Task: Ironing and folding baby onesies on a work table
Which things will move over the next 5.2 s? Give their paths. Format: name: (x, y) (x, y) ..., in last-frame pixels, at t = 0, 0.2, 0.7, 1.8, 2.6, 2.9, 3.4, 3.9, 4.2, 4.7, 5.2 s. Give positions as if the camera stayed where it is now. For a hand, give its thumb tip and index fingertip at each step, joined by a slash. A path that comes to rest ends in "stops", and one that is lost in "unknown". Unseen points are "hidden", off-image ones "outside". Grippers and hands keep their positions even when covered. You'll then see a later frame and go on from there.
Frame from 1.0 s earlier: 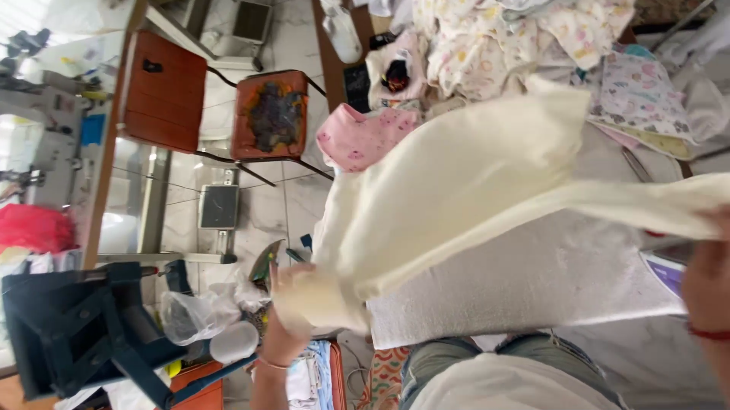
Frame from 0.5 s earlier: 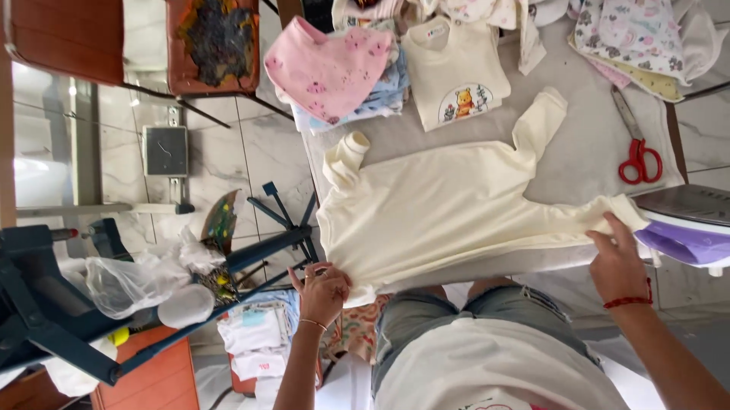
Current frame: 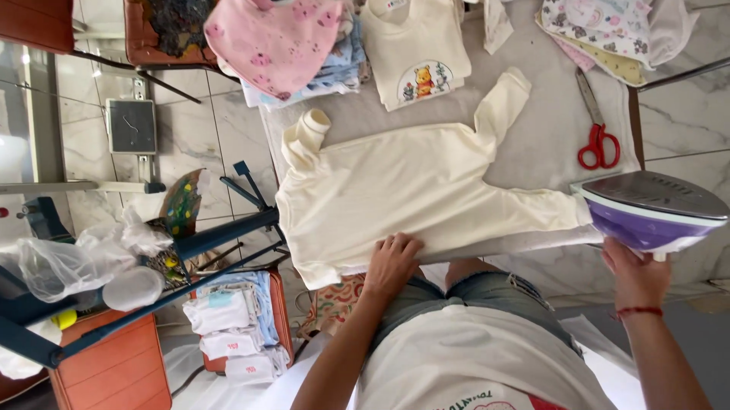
purple and white iron: (650, 213) (669, 211) (676, 181) (450, 198) (304, 229) (292, 195) (241, 285) (180, 273) (262, 190) (173, 198) (225, 184)
left hand: (415, 266)/(417, 250) (441, 250)/(439, 246) (487, 231)/(480, 224) (407, 152)/(401, 127) (370, 266)/(368, 271) (370, 262)/(374, 263) (309, 292)/(309, 296) (297, 284)/(291, 289) (270, 216)/(253, 210) (234, 166)/(239, 166) (246, 262)/(250, 260)
right hand: (606, 246)/(627, 238) (617, 237)/(637, 231) (645, 222)/(662, 213) (457, 260)/(469, 243) (425, 244)/(432, 222) (391, 185)/(410, 172) (390, 273)/(404, 253) (333, 261)/(343, 238) (367, 167)/(388, 163) (286, 195)/(305, 180) (369, 172)/(379, 181)

